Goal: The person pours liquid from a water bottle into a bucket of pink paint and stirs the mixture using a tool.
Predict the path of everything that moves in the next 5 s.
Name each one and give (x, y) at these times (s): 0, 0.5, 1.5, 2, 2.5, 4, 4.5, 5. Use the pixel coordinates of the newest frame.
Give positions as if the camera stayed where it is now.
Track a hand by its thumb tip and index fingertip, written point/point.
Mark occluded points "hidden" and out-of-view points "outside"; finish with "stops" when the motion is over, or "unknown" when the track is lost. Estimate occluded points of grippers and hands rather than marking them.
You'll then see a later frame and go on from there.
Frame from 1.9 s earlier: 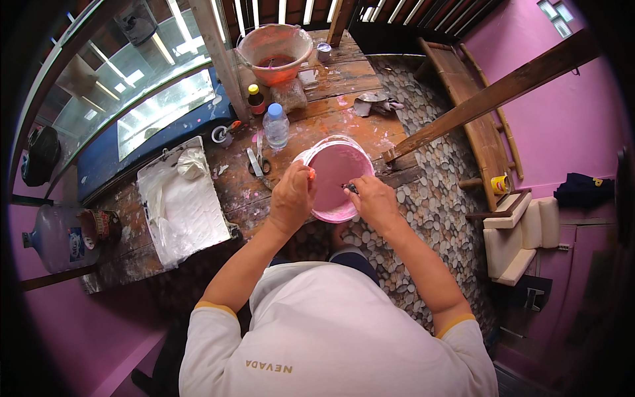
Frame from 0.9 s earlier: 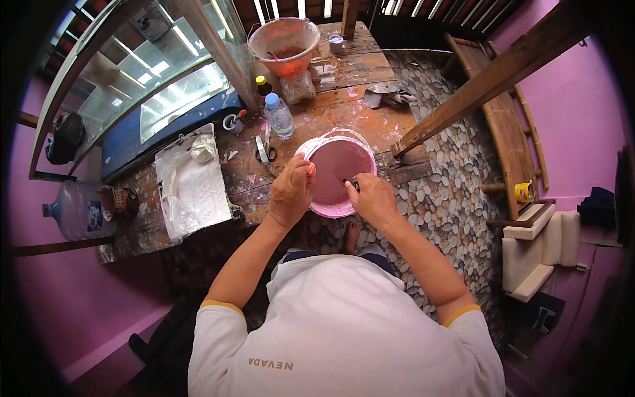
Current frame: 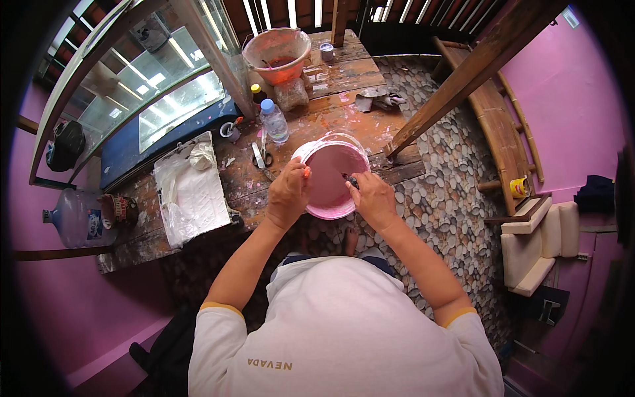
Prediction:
black-handled paint scraper: (348, 179) (329, 166) (318, 179) (313, 181) (314, 185) (340, 168) (334, 186) (344, 179)
orange-handled paintbrush: (307, 173) (297, 169) (290, 168) (295, 167) hidden (297, 166) (297, 167) (304, 167)
left hand: (309, 175)/(304, 170) (302, 171)/(295, 166) stops
right hand: (349, 185)/(354, 178) (332, 177)/(336, 169) (326, 185)/(326, 181) (326, 189)/(323, 185) (320, 191)/(324, 183) (341, 176)/(348, 172) (335, 188)/(343, 184) (342, 182)/(351, 182)

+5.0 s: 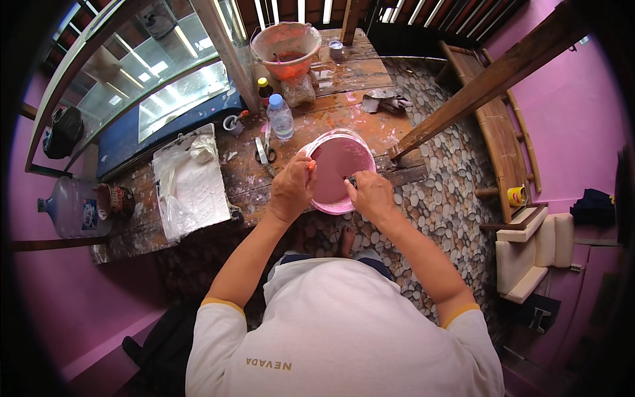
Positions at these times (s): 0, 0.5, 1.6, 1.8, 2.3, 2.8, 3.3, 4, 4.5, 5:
pink paint bucket: (338, 172) (337, 173) (340, 171) (339, 172) (338, 175) (337, 175) (335, 171) (319, 164) stops
black-handled paint scraper: (349, 180) (350, 169) (340, 187) (341, 175) (336, 173) (333, 174) (349, 179) (339, 163) (329, 159) (343, 153)
orange-handled paintbrush: (311, 166) (310, 166) (313, 166) (311, 166) (310, 169) (308, 169) (306, 166) (285, 162) (304, 157) (296, 153)
left hand: (315, 168)/(309, 162) (315, 168)/(309, 162) (317, 168)/(311, 162) (315, 168)/(309, 162) (315, 172)/(309, 165) (313, 172)/(307, 165) (311, 168)/(305, 163) (293, 160)/(284, 156) (307, 161)/(298, 157) (298, 156)/(289, 155)
right hand: (347, 183)/(356, 183) (349, 174)/(357, 171) (339, 187)/(348, 186) (342, 179)/(346, 169) (345, 185)/(342, 173) (343, 187)/(338, 176) (348, 186)/(355, 180) (343, 158)/(350, 158) (331, 155)/(338, 155) (345, 150)/(352, 151)

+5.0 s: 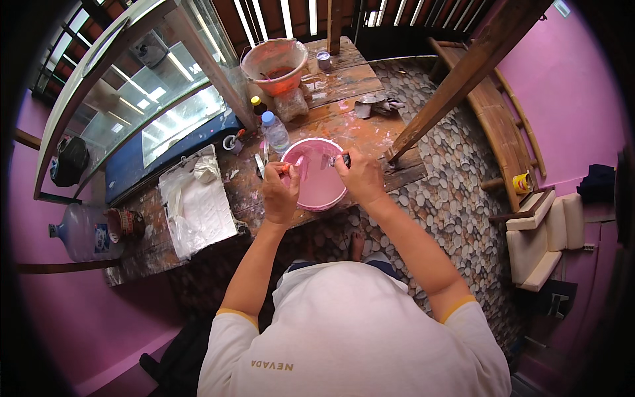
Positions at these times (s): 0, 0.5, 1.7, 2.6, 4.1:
black-handled paint scraper: (336, 161) (336, 166) (325, 172) (314, 177) (337, 141)
orange-handled paintbrush: (292, 166) (292, 165) (296, 166) (304, 186) (302, 184)
left hand: (294, 168)/(285, 168) (295, 167)/(286, 166) (297, 173)/(290, 168) (306, 215)/(308, 206) (307, 201)/(304, 198)
right hand: (338, 158)/(345, 158) (336, 165)/(343, 163) (341, 182)/(336, 170) (334, 189)/(329, 177) (379, 141)/(379, 145)

